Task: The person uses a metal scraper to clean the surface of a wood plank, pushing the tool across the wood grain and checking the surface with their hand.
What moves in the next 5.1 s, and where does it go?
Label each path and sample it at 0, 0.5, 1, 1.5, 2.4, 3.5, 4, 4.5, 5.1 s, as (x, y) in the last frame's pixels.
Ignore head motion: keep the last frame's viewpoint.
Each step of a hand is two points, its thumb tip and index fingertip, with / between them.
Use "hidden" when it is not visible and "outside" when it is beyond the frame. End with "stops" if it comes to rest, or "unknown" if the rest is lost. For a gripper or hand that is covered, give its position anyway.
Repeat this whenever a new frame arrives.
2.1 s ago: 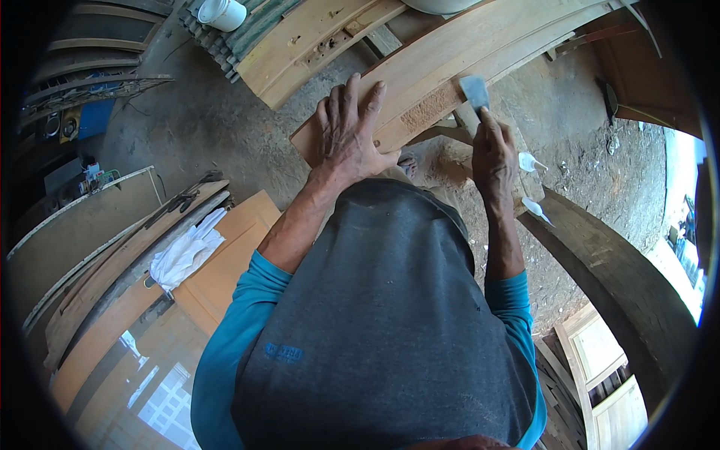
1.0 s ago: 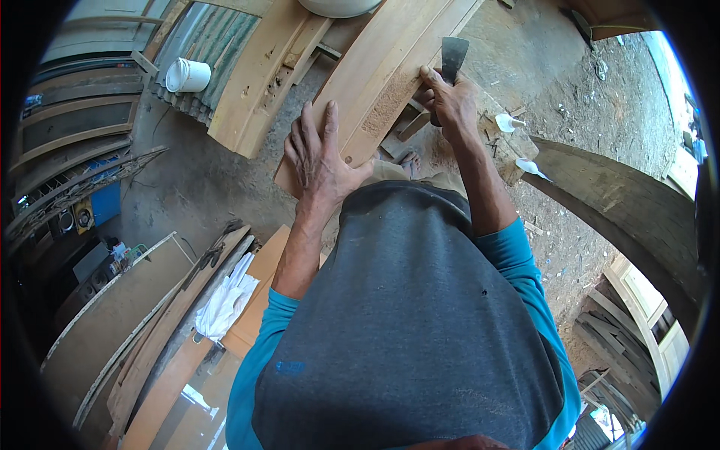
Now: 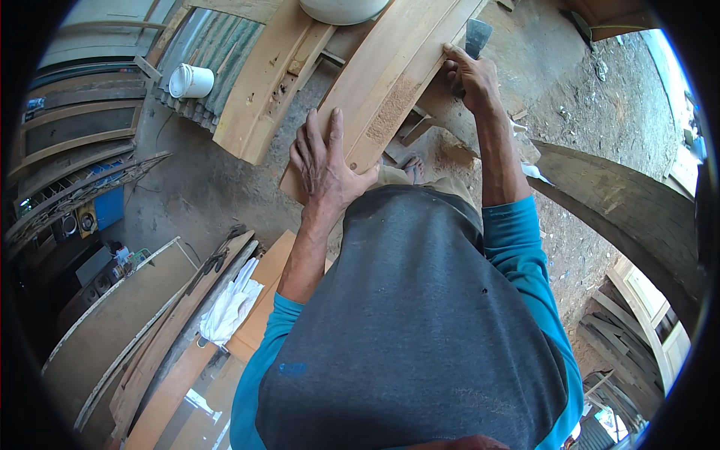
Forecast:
metal scraper with dark handle: (472, 49) (474, 49) (464, 51) (466, 56) (424, 118) (425, 117) (441, 96) (426, 86) (418, 90)
right hand: (447, 44)/(448, 61) (445, 46)/(447, 59) (436, 55)/(444, 67) (434, 59)/(447, 64) (401, 132)/(404, 129) (401, 130)/(404, 127) (451, 124)/(446, 96) (446, 111)/(434, 90) (442, 117)/(426, 96)

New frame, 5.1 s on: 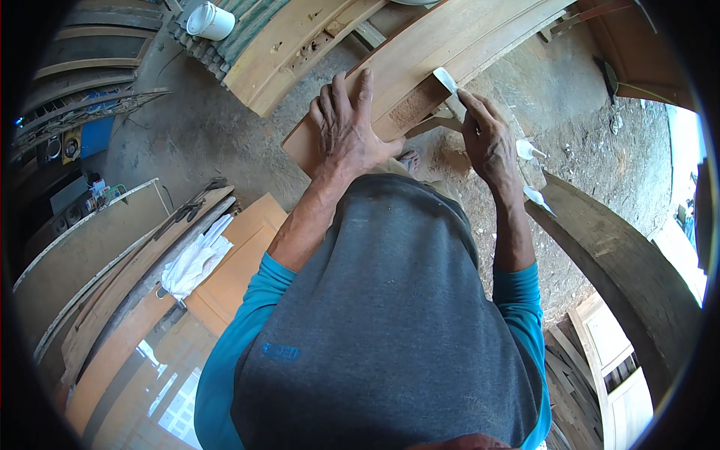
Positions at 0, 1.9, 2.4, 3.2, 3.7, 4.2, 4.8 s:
metal scraper with dark handle: (452, 87) (451, 102) (457, 99) (449, 99) (461, 95) (444, 99) (433, 105)
right hand: (468, 120)/(459, 95) (458, 135)/(451, 107) (456, 133)/(453, 104) (454, 131)/(449, 106) (464, 129)/(461, 103) (453, 131)/(449, 105) (446, 140)/(439, 113)

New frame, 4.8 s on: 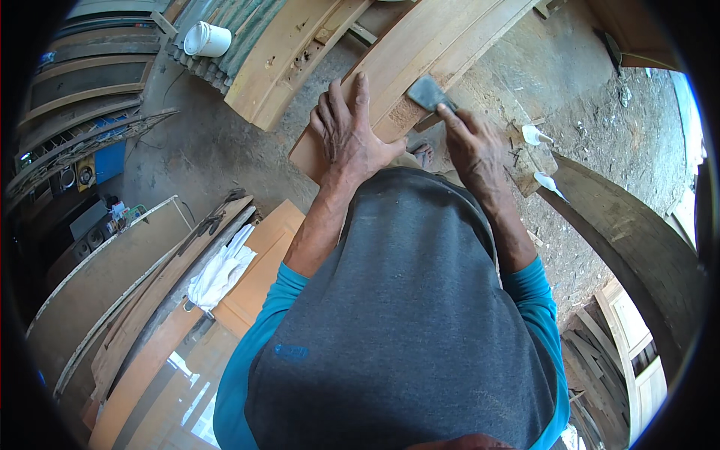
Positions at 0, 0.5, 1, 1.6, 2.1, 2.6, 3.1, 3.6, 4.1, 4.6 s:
metal scraper with dark handle: (433, 100) (441, 97) (453, 92) (426, 131) (439, 114) (448, 99) (452, 93) (442, 98) (431, 106) (422, 114)
right hand: (451, 134)/(439, 107) (455, 131)/(445, 104) (462, 126)/(456, 100) (447, 158)/(434, 131) (461, 141)/(447, 116) (469, 128)/(458, 104) (462, 126)/(458, 100) (452, 131)/(447, 105) (444, 137)/(439, 113) (435, 143)/(429, 119)

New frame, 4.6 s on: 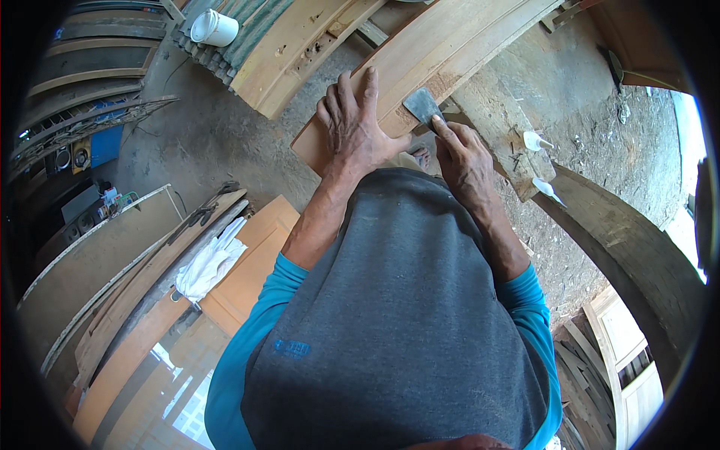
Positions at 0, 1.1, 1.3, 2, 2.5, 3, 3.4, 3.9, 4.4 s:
metal scraper with dark handle: (428, 112) (491, 100) (493, 96) (456, 97) stops
right hand: (437, 143)/(433, 118) (484, 126)/(496, 103) (488, 122)/(499, 101) outside outside (429, 54)/(427, 45) (411, 108)/(410, 102) stops

